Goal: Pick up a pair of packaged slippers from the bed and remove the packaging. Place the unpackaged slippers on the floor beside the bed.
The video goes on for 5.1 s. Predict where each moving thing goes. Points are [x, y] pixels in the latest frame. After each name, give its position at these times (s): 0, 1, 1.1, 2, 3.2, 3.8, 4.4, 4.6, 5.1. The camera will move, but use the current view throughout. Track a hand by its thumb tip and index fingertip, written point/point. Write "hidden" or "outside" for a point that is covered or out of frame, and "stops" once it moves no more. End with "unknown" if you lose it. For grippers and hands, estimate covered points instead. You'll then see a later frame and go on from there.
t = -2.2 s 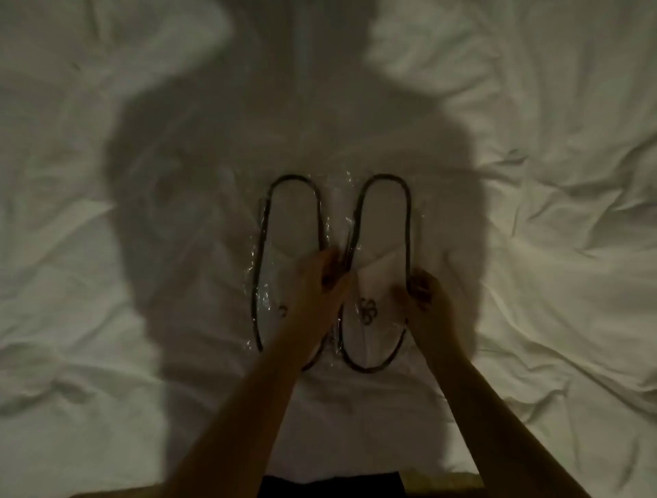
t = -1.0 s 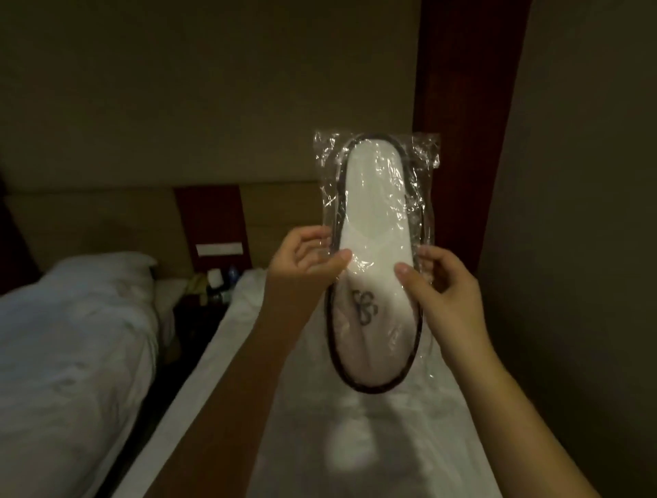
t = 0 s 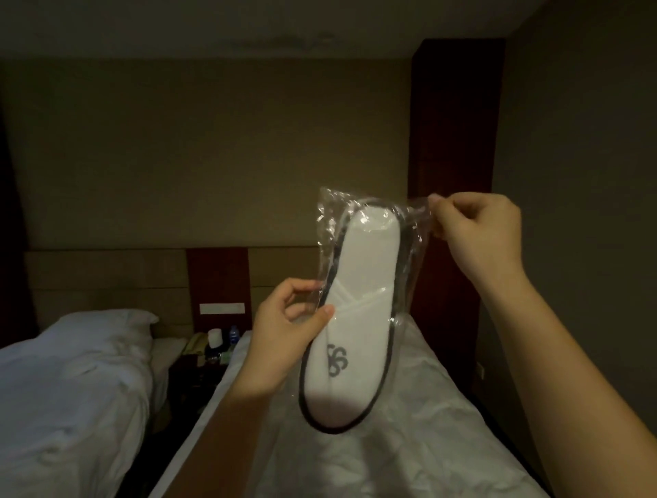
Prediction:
white slipper with dark trim and full logo: [355, 313] [315, 347] [314, 339] [321, 288] [337, 294] [348, 305] outside outside outside
clear plastic slipper bag: [359, 306] [316, 337] [315, 331] [287, 284] [317, 475] [335, 455] outside outside outside
left hand: [331, 310]/[323, 290] [296, 313]/[302, 292] [293, 313]/[299, 292] [179, 273]/[191, 273] [293, 452]/[280, 452] [275, 346]/[272, 351] outside outside outside
right hand: [433, 192]/[428, 225] [375, 286]/[374, 270] [372, 285]/[376, 273] [412, 278]/[400, 282] [429, 311]/[418, 316] [436, 329]/[423, 332] outside outside outside

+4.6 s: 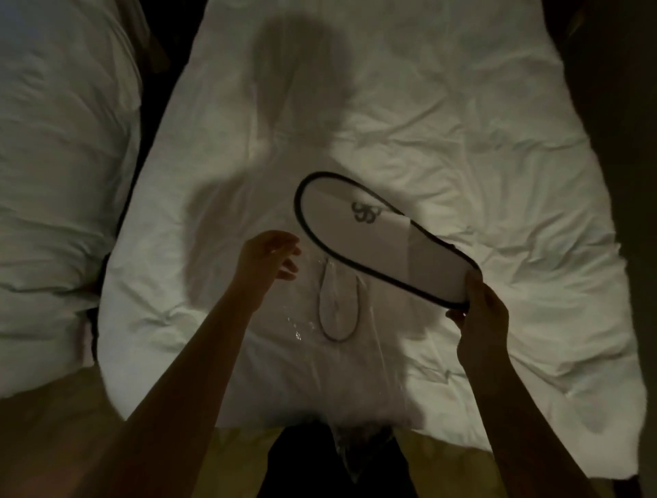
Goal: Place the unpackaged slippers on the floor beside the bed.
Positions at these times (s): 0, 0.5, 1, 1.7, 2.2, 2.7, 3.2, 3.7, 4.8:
white slipper with dark trim and full logo: [386, 241] [380, 262] [371, 265] [375, 254] [528, 308] outside outside outside outside
plain white slipper with dark trim: hidden hidden hidden hidden [485, 382] outside outside outside outside
clear plastic slipper bag: [326, 349] [291, 330] [293, 317] stops
left hand: [292, 245]/[295, 243] [274, 263]/[277, 256] [275, 248]/[253, 232] [333, 226]/[339, 223] [514, 259]/[523, 254] outside outside outside outside
right hand: [473, 270]/[458, 279] [453, 288]/[441, 298] [440, 293]/[427, 302] [434, 305]/[427, 307] [575, 337]/[550, 344] outside outside outside outside

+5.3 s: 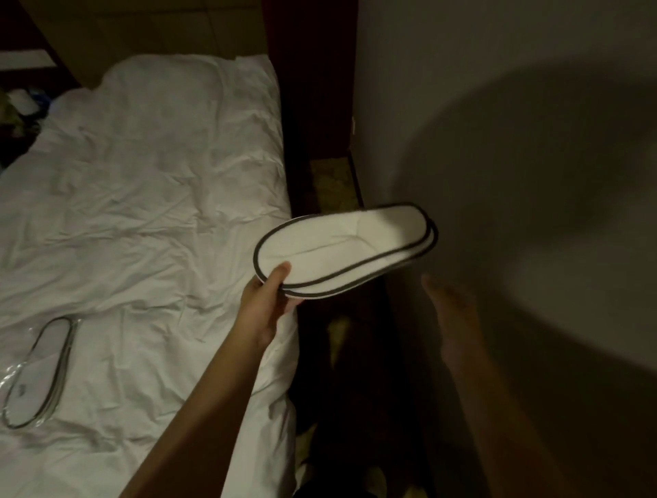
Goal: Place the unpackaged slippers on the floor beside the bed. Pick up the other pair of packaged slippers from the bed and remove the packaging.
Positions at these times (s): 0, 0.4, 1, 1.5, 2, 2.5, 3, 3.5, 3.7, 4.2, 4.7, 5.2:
white slipper with dark trim and full logo: [349, 273] [393, 289] [400, 292] [375, 353] [355, 383] [351, 389] [351, 389] [344, 346] [344, 346] hidden hidden hidden
plain white slipper with dark trim: [343, 244] [385, 259] [341, 292] [340, 357] [330, 387] [329, 394] [327, 396] [330, 349] [330, 349] hidden hidden hidden
left hand: [288, 266]/[291, 262] [330, 296]/[335, 292] [325, 338]/[323, 336] [333, 388]/[330, 385] [325, 416]/[327, 415] [325, 420]/[325, 420] [325, 416]/[308, 408] [333, 286]/[339, 287] [316, 200]/[325, 202] unknown
right hand: [422, 275]/[427, 278] [390, 277]/[401, 257] [421, 311]/[422, 309] [389, 368]/[395, 366] [367, 395]/[371, 393] [366, 399]/[370, 395] [361, 397]/[374, 395] [367, 280]/[364, 281] [374, 196]/[369, 200] unknown

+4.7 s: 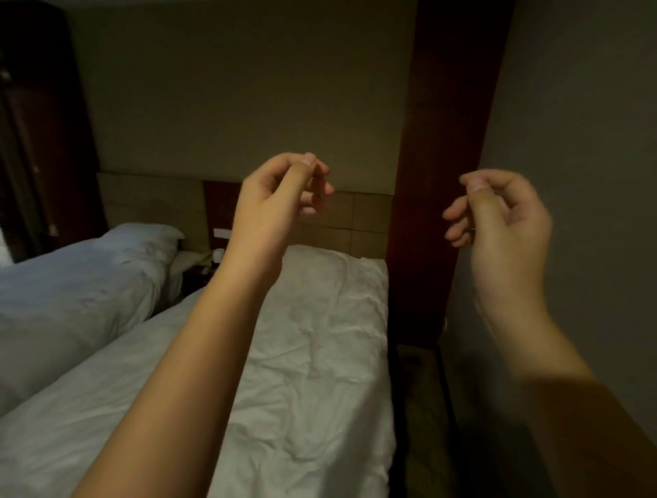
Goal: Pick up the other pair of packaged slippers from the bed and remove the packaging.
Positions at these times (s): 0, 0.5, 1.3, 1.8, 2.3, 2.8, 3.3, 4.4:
white slipper with dark trim and partial logo: [155, 465] [155, 465] [155, 465] [156, 465] [160, 447] [174, 300] [116, 185] [62, 190]
clear plastic slipper bag: [156, 465] [156, 465] [156, 465] [157, 466] [162, 447] [177, 299] [121, 181] [68, 181]
left hand: [309, 157]/[330, 172] outside [72, 389]/[78, 392] [129, 465]/[136, 464] [143, 438]/[143, 440] [147, 297]/[150, 293] [72, 186]/[73, 173] [26, 192]/[22, 174]
right hand: [476, 180]/[466, 177] [66, 253]/[49, 251] [133, 392]/[128, 392] [151, 485]/[161, 485] [149, 458]/[155, 456] [153, 308]/[164, 308] [81, 116]/[91, 126] [21, 111]/[34, 102]

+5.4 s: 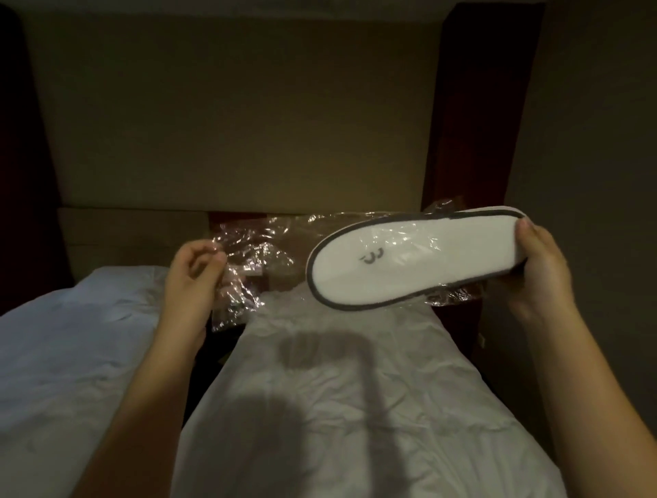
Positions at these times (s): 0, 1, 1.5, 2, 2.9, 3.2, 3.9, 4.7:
white slipper with dark trim and partial logo: [416, 259] outside outside outside outside outside outside [329, 406]
clear plastic slipper bag: [339, 265] outside outside outside outside outside outside outside
left hand: [221, 254]/[220, 246] outside outside outside outside outside outside [312, 406]/[319, 406]
right hand: [517, 220]/[508, 220] outside outside outside outside outside outside [353, 403]/[332, 416]

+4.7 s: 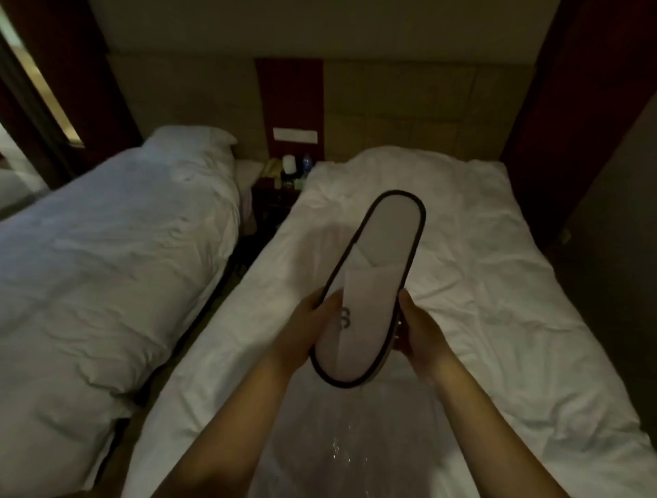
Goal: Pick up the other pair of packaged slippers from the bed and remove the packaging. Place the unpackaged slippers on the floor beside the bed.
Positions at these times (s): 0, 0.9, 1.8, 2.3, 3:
white slipper with dark trim and partial logo: [368, 290] [264, 226] outside outside [11, 276]
white slipper with dark trim and small logo: hidden [311, 226] outside outside outside
left hand: [346, 288]/[355, 288] [245, 242]/[260, 236] outside outside outside
right hand: [396, 291]/[370, 299] [337, 229]/[311, 217] outside/[2, 241] [49, 215]/[24, 215] [9, 279]/[31, 256]

